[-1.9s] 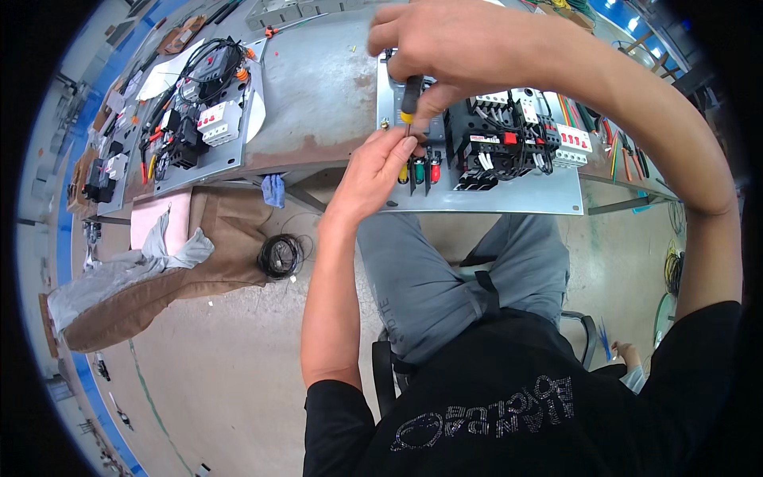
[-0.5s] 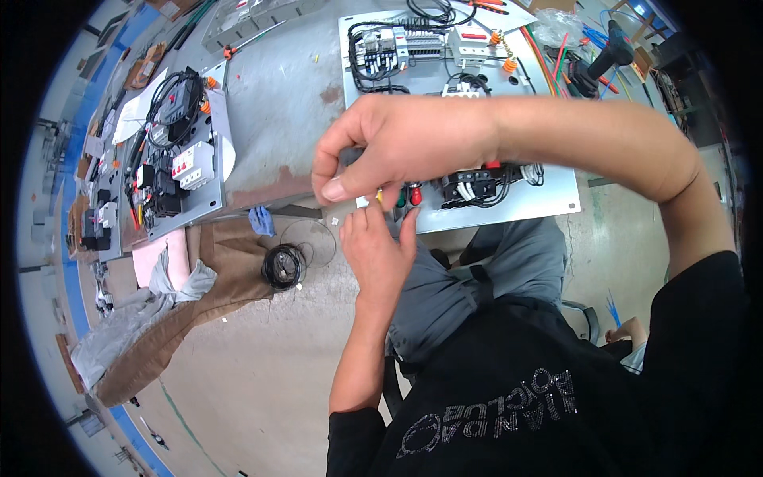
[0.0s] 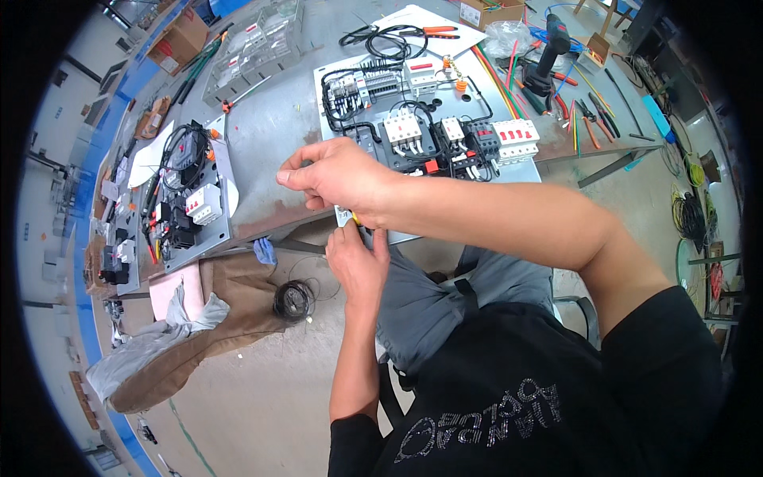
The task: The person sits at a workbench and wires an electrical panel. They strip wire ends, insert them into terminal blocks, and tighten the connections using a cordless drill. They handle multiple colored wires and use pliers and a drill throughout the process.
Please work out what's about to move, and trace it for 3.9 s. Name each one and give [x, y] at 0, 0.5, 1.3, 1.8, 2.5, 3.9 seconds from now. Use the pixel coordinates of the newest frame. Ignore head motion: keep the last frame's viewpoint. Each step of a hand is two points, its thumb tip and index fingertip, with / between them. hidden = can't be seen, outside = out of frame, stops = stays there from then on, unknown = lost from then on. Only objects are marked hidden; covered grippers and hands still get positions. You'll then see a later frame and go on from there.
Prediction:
black and yellow screwdriver: [354, 215] [325, 190] [284, 155] [601, 161] [570, 122] [574, 114]
left hand: [380, 226]/[358, 225] [378, 223]/[361, 216] [374, 214]/[345, 219] [465, 287]/[452, 283] [480, 306]/[457, 305] [450, 272]/[453, 266]
right hand: [276, 177]/[282, 184] [274, 152]/[275, 152] [244, 130]/[252, 130] [587, 165]/[581, 158] [564, 123]/[566, 114] [576, 133]/[577, 140]

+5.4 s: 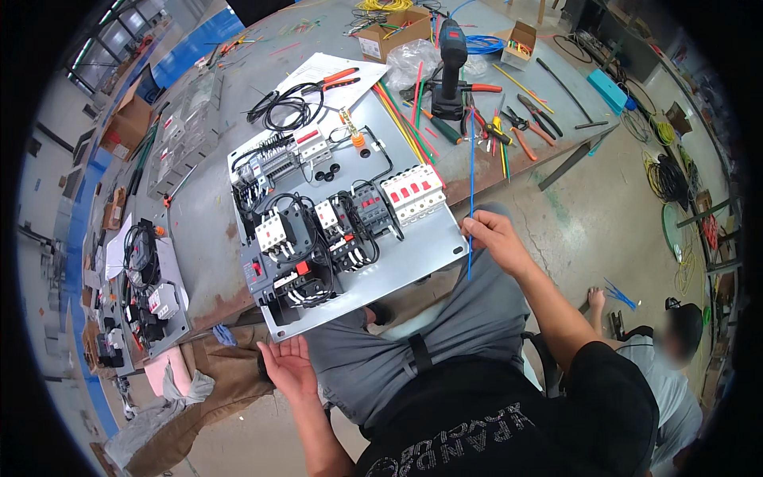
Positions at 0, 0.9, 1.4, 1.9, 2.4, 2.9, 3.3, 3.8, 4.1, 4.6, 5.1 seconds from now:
metal electrical panel with breakers: [334, 209] [353, 251] [361, 262] [366, 262] stops
blue wire with ring terminal: [472, 191] [492, 227] [500, 230] [501, 246] [500, 247] [496, 252] [499, 236] [532, 244] [428, 201] [215, 99] [257, 99]
left hand: [256, 346]/[274, 334] [297, 388]/[308, 382] [317, 406]/[330, 393] [314, 405]/[326, 399] [328, 412]/[340, 415] [333, 406]/[337, 420] [334, 405]/[331, 415] [285, 397]/[285, 405] [282, 234]/[295, 207] [204, 128]/[241, 100] [269, 137]/[274, 119]
right hand: [467, 222]/[462, 233] [499, 275]/[501, 285] [514, 287]/[514, 291] [513, 297]/[512, 298] [520, 304]/[520, 311] [521, 307]/[522, 310] [513, 258]/[505, 269] [542, 267]/[531, 277] [467, 271]/[466, 282] [336, 69]/[310, 73] [291, 21]/[272, 49]

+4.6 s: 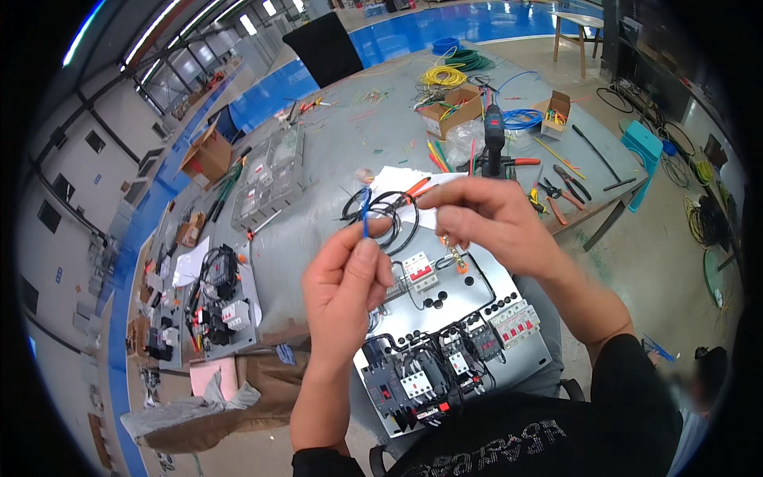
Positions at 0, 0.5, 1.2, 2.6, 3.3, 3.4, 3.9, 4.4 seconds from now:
blue wire with ring terminal: [366, 221] [401, 234] [413, 262] [449, 284] [445, 301] [446, 299] [420, 306] [434, 313]
left hand: [362, 241]/[380, 220] [402, 252]/[402, 237] [408, 275]/[410, 263] [433, 296]/[439, 273] [449, 302]/[452, 290] [452, 301]/[457, 289] [453, 306]/[456, 294] [464, 319]/[469, 309]
right hand: [444, 215]/[424, 208] [425, 194]/[409, 201] [430, 227]/[418, 246] [462, 242]/[451, 273] [456, 254]/[472, 289] [460, 256]/[475, 290] [474, 261]/[469, 290] [482, 282]/[480, 309]

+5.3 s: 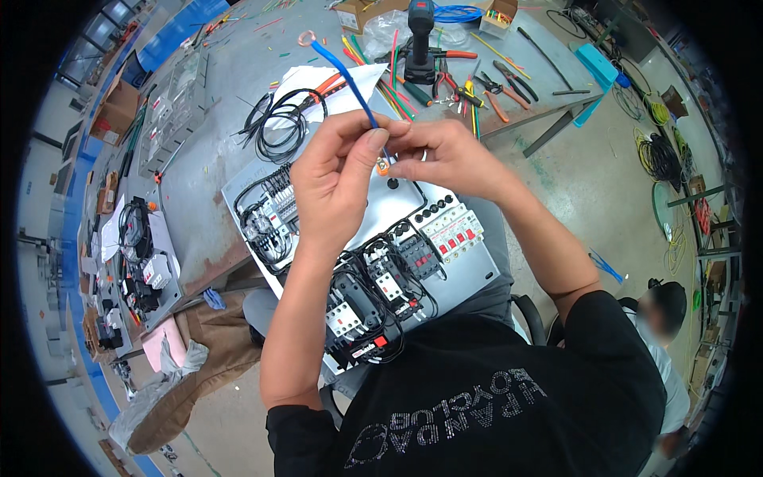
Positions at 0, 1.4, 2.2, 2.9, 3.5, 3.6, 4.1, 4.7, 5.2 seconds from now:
blue wire with ring terminal: [361, 101] [367, 201] [374, 193] stops
left hand: [378, 135]/[383, 120] [372, 207]/[377, 203] [355, 194]/[372, 204] [356, 195]/[375, 200] [357, 195]/[376, 199] [357, 195]/[376, 199] [361, 197]/[377, 195] [359, 197]/[378, 195] [368, 197]/[380, 197]
right hand: [396, 172]/[391, 156] [381, 172]/[389, 157] [387, 172]/[408, 154] [370, 170]/[395, 156] [385, 173]/[406, 158] [389, 174]/[413, 158] [389, 171]/[411, 158] [379, 171]/[397, 161] [385, 167]/[383, 160]

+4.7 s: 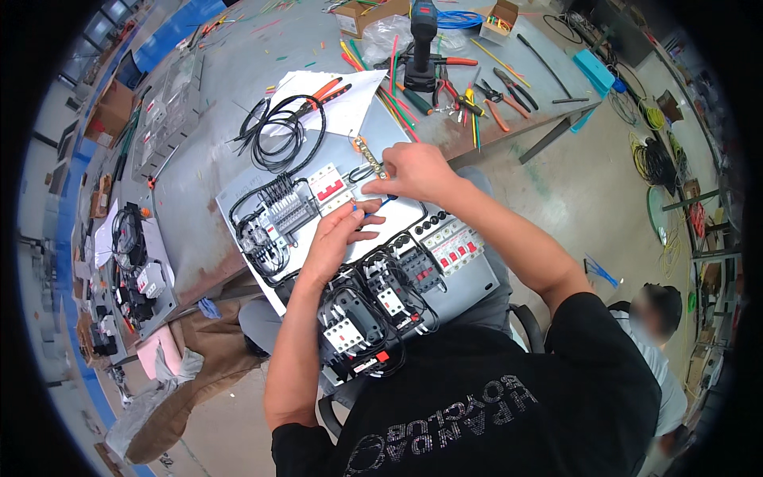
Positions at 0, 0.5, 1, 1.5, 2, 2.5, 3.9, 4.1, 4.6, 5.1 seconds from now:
blue wire with ring terminal: [376, 203] [380, 204] [387, 189] [392, 186] hidden hidden [391, 191] stops
clear plastic bag: [387, 39] [387, 39] [387, 39] [387, 39] [387, 39] [387, 39] [380, 48] [386, 39] [371, 31] [388, 19]
black cordless drill: [421, 45] [421, 45] [421, 45] [421, 45] [421, 45] [421, 45] [433, 31] [441, 28] [424, 26] [424, 26]
small brass bolt: [384, 174] [377, 171] [403, 172] [395, 174] [373, 196] [347, 190] [303, 197] stops
left hand: [359, 208]/[378, 206] [369, 208]/[380, 208] [393, 185]/[396, 195] [392, 182]/[396, 197] [366, 191]/[382, 195] [342, 196]/[353, 189] [300, 203]/[299, 198] stops
right hand: [379, 181]/[397, 171] [386, 177]/[384, 170] [405, 173]/[404, 170] [399, 175]/[396, 173] [381, 206]/[385, 193] [350, 207]/[351, 190] [379, 39]/[392, 36] [383, 26]/[395, 18] [373, 52]/[375, 47] outside

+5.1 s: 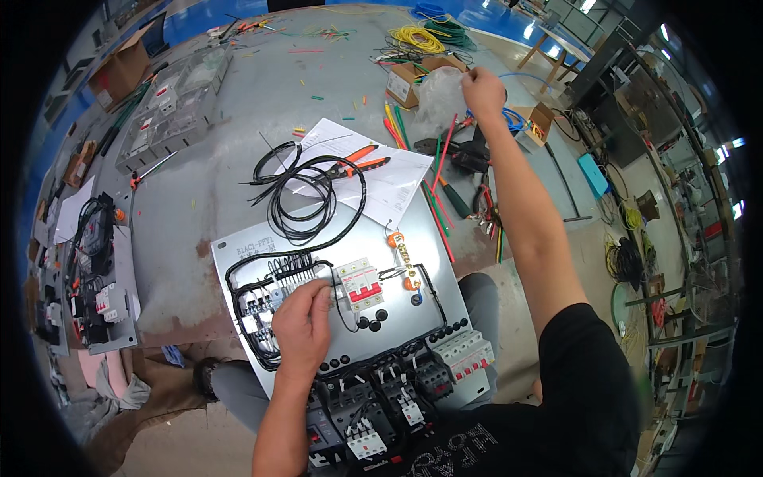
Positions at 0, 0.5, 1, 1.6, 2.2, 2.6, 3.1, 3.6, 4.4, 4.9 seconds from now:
clear plastic bag: [442, 98] [441, 93] [441, 103] [443, 105] [437, 104] [440, 113] stops
small brass bolt: [331, 285] [332, 284] [332, 284] [331, 285] [321, 278] [314, 273] [382, 293] [408, 285] [407, 275] [403, 264]
left hand: [325, 292]/[324, 286] [323, 291]/[323, 285] [329, 293]/[326, 285] [329, 294]/[326, 287] [317, 290]/[319, 281] [312, 285]/[313, 266] [378, 294]/[381, 290] [404, 287]/[403, 272] [411, 308]/[408, 289] [412, 307]/[411, 295]
right hand: [465, 76]/[468, 75] [432, 116]/[430, 115] [436, 114]/[434, 112] [441, 115]/[445, 107] [432, 119]/[432, 114] [421, 274]/[416, 276] [414, 272]/[412, 271] [418, 299]/[415, 286] [414, 284]/[412, 278] [408, 277]/[411, 270]

